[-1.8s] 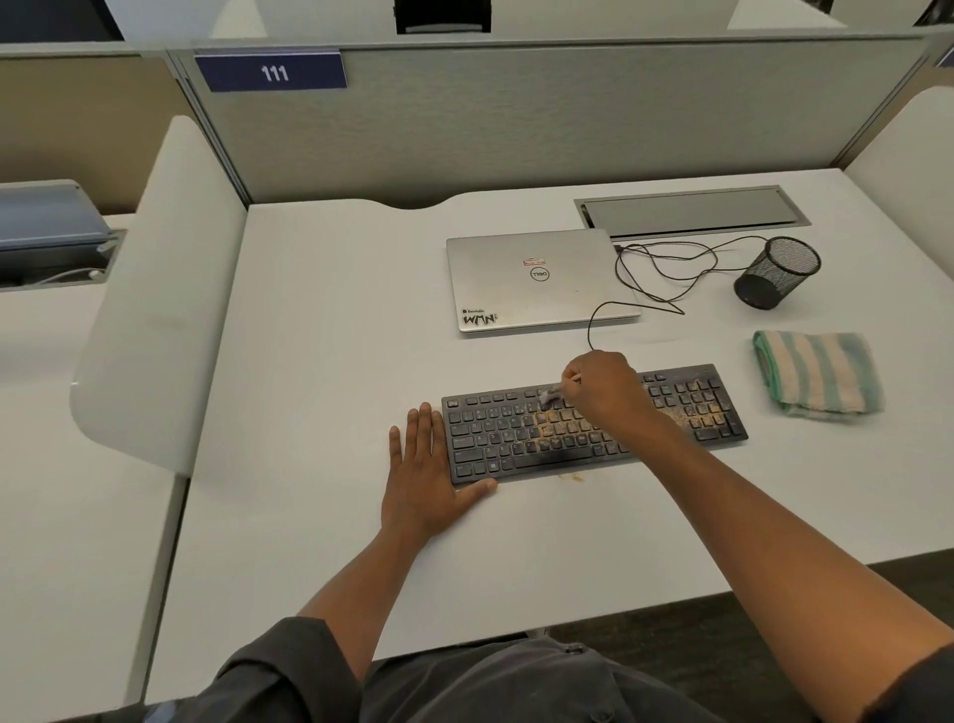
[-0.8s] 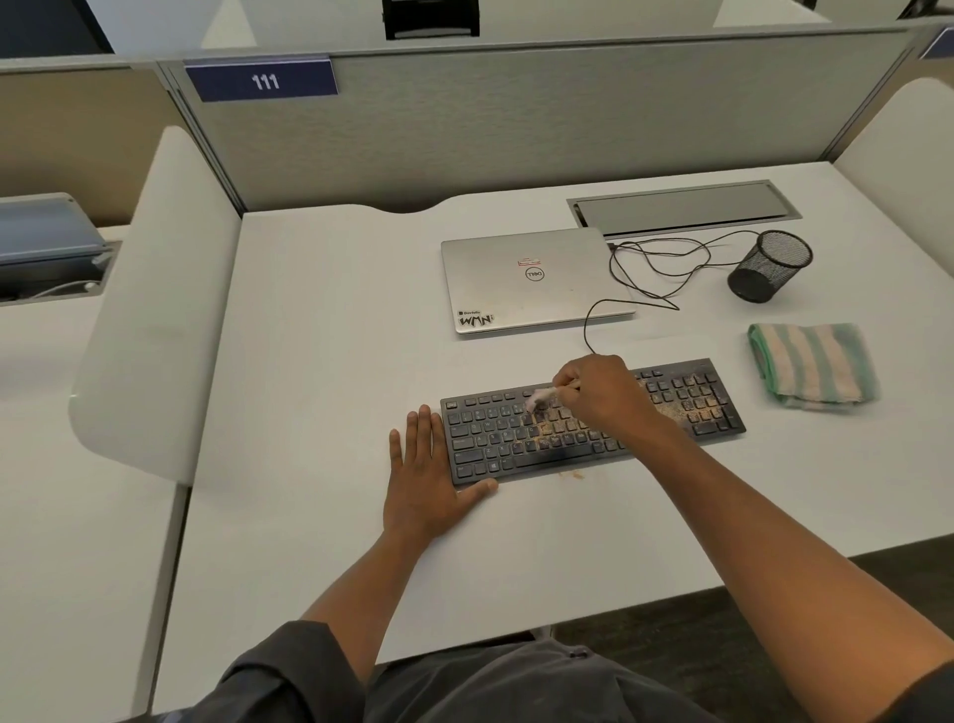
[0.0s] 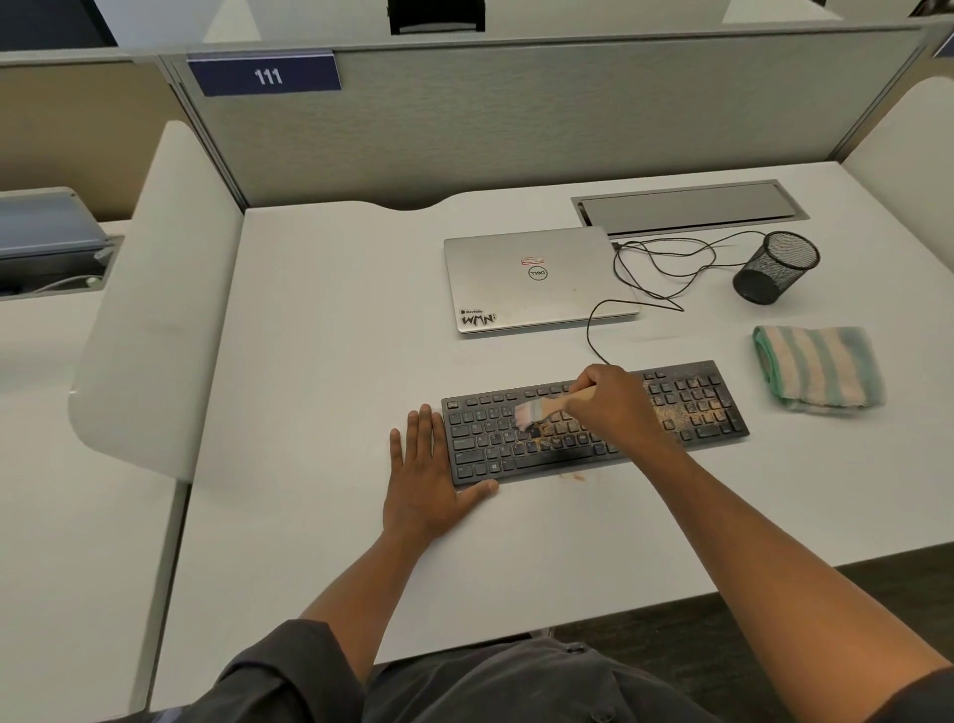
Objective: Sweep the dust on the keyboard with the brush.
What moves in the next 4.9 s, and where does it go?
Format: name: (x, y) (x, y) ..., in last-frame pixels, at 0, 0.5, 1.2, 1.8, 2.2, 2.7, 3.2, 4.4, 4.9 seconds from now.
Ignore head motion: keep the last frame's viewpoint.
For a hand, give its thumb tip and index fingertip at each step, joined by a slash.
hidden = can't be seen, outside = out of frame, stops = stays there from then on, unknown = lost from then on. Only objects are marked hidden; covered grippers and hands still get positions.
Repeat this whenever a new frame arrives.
small wooden-handled paintbrush: (547, 407) (546, 406) (533, 402) (525, 418) (531, 423) (555, 407) (544, 412) (553, 428) (544, 427)
right hand: (574, 408)/(573, 399) (562, 396)/(563, 402) (547, 387)/(539, 394) (539, 400)/(530, 410) (552, 407)/(537, 412) (564, 395)/(553, 399) (568, 405)/(553, 405) (562, 398)/(554, 408) (552, 404)/(545, 415)

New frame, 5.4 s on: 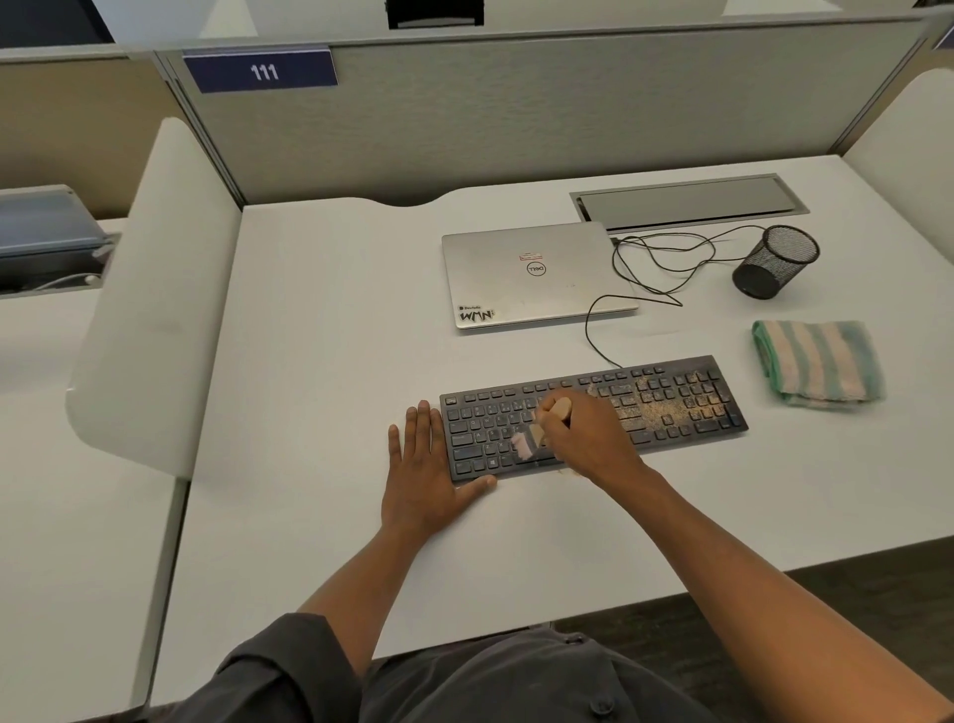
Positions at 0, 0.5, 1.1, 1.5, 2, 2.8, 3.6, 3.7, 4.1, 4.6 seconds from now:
small wooden-handled paintbrush: (538, 432) (547, 425) (544, 418) (531, 416) (522, 408) (519, 427) (512, 435) (518, 423) (553, 432) (565, 428)
right hand: (549, 411)/(542, 423) (548, 418)/(540, 421) (547, 410)/(539, 413) (540, 391)/(537, 404) (531, 381)/(528, 399) (528, 400)/(527, 420) (520, 403)/(516, 419) (524, 396)/(520, 408) (557, 407)/(555, 423) (572, 402)/(568, 415)

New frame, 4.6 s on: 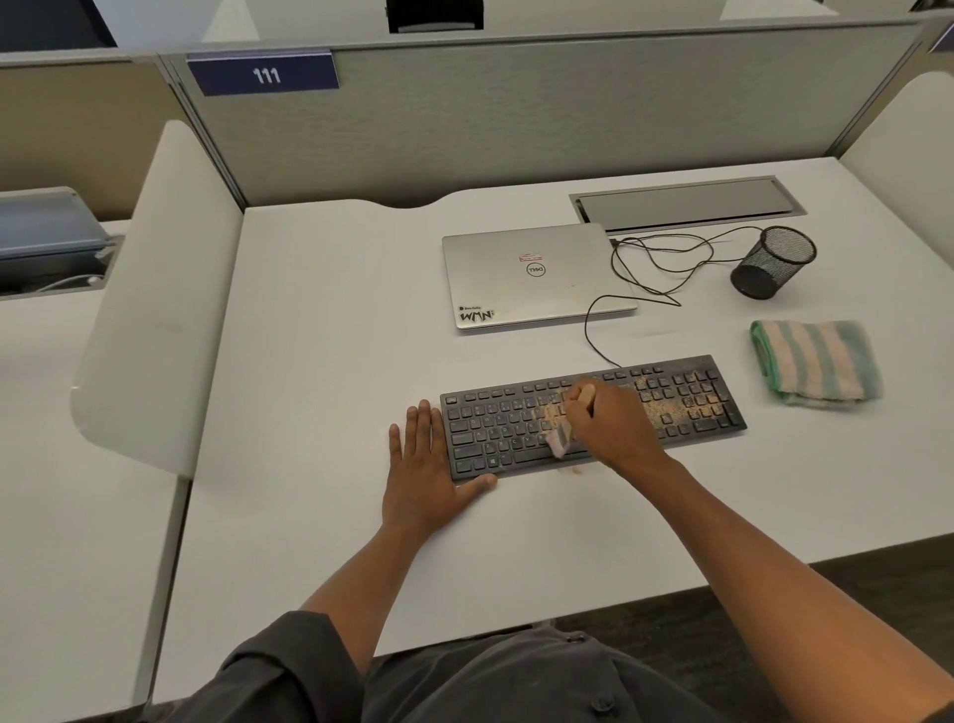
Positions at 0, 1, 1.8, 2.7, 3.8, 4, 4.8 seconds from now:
small wooden-handled paintbrush: (565, 426) (563, 433) (575, 430) (542, 383) (531, 389) (537, 391) (551, 390)
right hand: (572, 401)/(567, 413) (564, 410)/(563, 424) (585, 412)/(579, 419) (552, 368)/(547, 372) (528, 362)/(533, 375) (538, 370)/(531, 380) (555, 373)/(547, 382)

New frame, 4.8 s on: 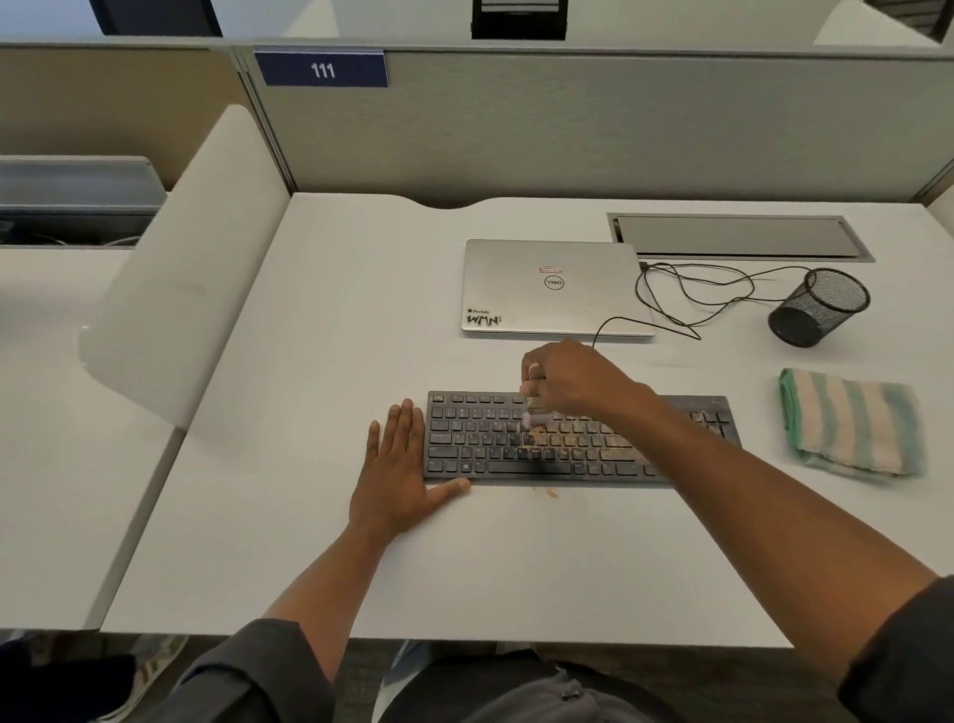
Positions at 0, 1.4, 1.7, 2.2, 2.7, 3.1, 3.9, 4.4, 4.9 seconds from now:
small wooden-handled paintbrush: (531, 402) (534, 387) (561, 391) (541, 390) (540, 424) (540, 425) (517, 412) (507, 411) (513, 425)
right hand: (538, 386)/(527, 393) (551, 361)/(545, 375) (576, 360)/(571, 373) (552, 366)/(549, 376) (547, 386)/(547, 397) (546, 382)/(547, 396) (521, 375)/(519, 386) (514, 379)/(516, 393) (518, 385)/(513, 400)

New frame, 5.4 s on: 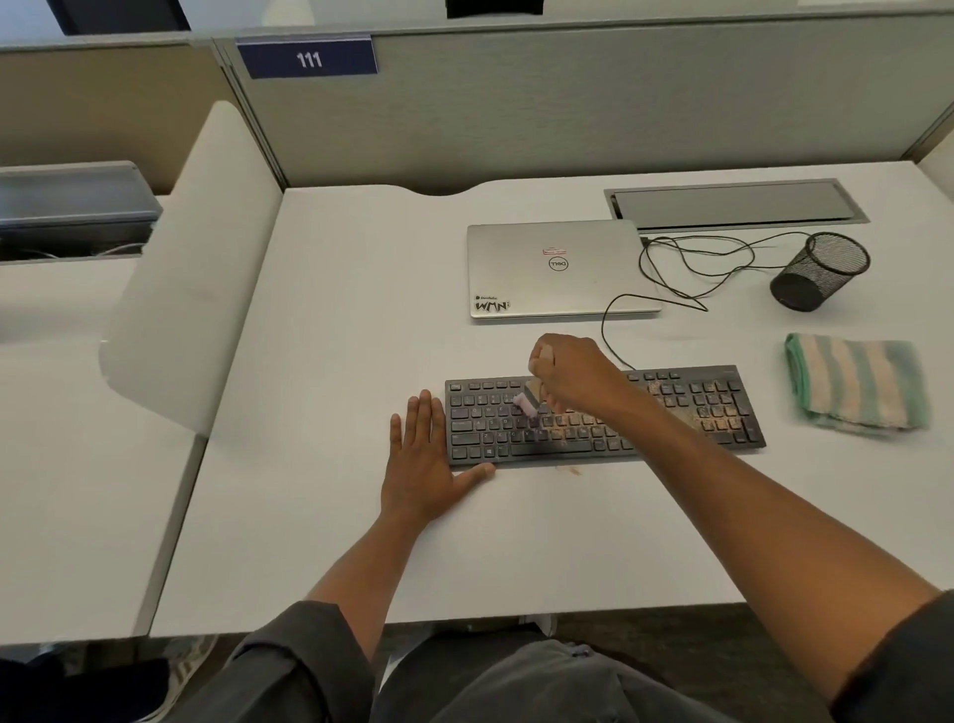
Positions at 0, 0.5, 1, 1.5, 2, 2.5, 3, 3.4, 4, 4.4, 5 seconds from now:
small wooden-handled paintbrush: (535, 391) (535, 410) (544, 414) (530, 407) (553, 395) (562, 413) (556, 404) (561, 410) (569, 416) (575, 413) (557, 402)
right hand: (542, 365)/(536, 378) (544, 386)/(541, 399) (553, 389)/(547, 400) (532, 399)/(536, 407) (574, 395)/(559, 391) (588, 395)/(563, 401) (582, 400)/(562, 402) (588, 405)/(567, 407) (584, 404)/(573, 411) (593, 405)/(579, 405) (576, 391)/(575, 391)

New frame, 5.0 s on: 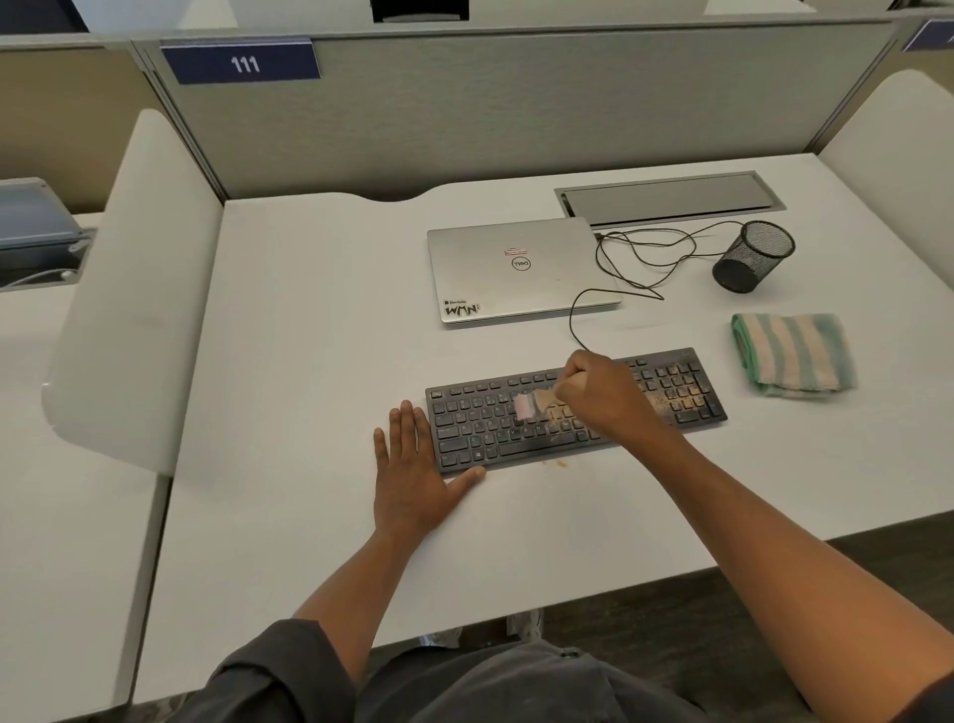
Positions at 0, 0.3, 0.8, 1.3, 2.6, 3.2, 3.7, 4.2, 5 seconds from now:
small wooden-handled paintbrush: (544, 400) (538, 412) (523, 398) (529, 401) (547, 407) (517, 401) (508, 419) (494, 439) (513, 441)
right hand: (561, 387)/(560, 387) (553, 390)/(543, 400) (532, 385)/(527, 389) (526, 374)/(530, 384) (551, 377)/(551, 394) (522, 375)/(523, 390) (510, 396)/(512, 409) (493, 406)/(499, 418) (515, 416)/(517, 427)

